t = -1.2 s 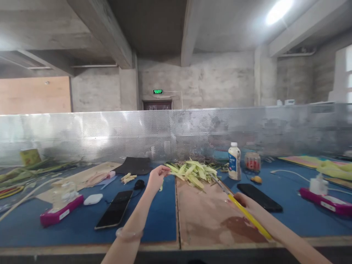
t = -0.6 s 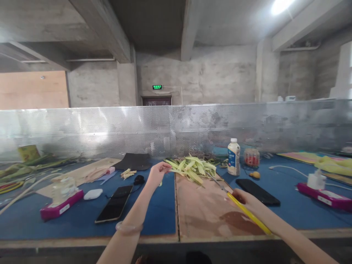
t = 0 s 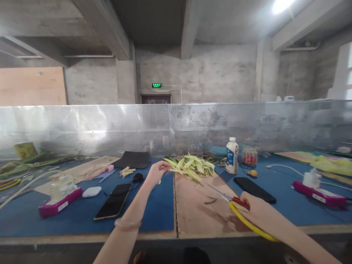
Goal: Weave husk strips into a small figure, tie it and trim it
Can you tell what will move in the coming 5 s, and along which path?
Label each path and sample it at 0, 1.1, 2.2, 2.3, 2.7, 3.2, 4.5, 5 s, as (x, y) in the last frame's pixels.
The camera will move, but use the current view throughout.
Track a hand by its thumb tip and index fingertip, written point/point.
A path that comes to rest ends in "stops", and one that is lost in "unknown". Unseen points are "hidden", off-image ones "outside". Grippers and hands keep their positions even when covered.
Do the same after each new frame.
red and yellow handled scissors: (240, 207) (231, 196) (229, 196) (230, 197) (240, 199) stops
woven husk piece with long strip: (166, 169) (164, 170) (164, 168) (165, 168) (171, 170) (175, 170) stops
left hand: (170, 166)/(171, 166) (165, 164)/(166, 165) (164, 163)/(165, 162) (164, 163)/(165, 162) (170, 166)/(172, 167) (171, 167)/(173, 168) (173, 171)/(174, 172) (174, 171)/(175, 173)
right hand: (234, 204)/(244, 210) (258, 182)/(244, 193) (229, 197)/(233, 198) (230, 196)/(234, 197) (204, 179)/(203, 176) (185, 167)/(184, 171) (190, 166)/(192, 175) (194, 164)/(193, 171)

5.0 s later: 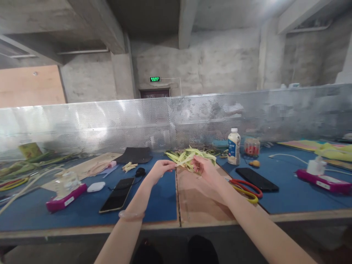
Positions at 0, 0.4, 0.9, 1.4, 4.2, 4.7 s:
woven husk piece with long strip: (178, 164) (180, 164) (181, 169) (172, 163) (170, 163) (174, 156)
left hand: (175, 164)/(176, 165) (174, 164)/(175, 166) (177, 171)/(176, 173) (173, 163)/(174, 164) (172, 164)/(173, 165) (176, 156)/(177, 156)

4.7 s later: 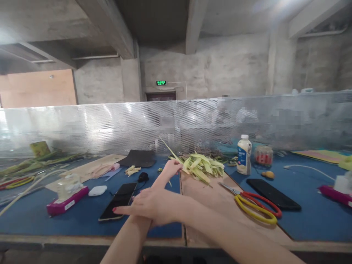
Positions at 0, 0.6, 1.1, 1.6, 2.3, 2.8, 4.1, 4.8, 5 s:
woven husk piece with long strip: (179, 162) (177, 166) (180, 167) stops
left hand: (182, 163)/(182, 163) (176, 165)/(178, 164) (178, 166)/(181, 166) (178, 167)/(181, 167) (180, 168)/(182, 168) (180, 167)/(181, 167) (181, 169)/(183, 169) stops
right hand: (144, 226)/(115, 210) (181, 165)/(178, 162) (183, 169)/(180, 170) stops

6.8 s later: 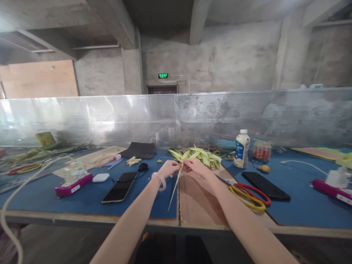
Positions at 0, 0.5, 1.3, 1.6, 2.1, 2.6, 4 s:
right hand: (182, 161)/(182, 167) (181, 165)/(181, 168) (181, 163)/(184, 167) (179, 163)/(182, 166) (179, 165)/(181, 166) (180, 164)/(179, 167) (179, 167)/(181, 169)

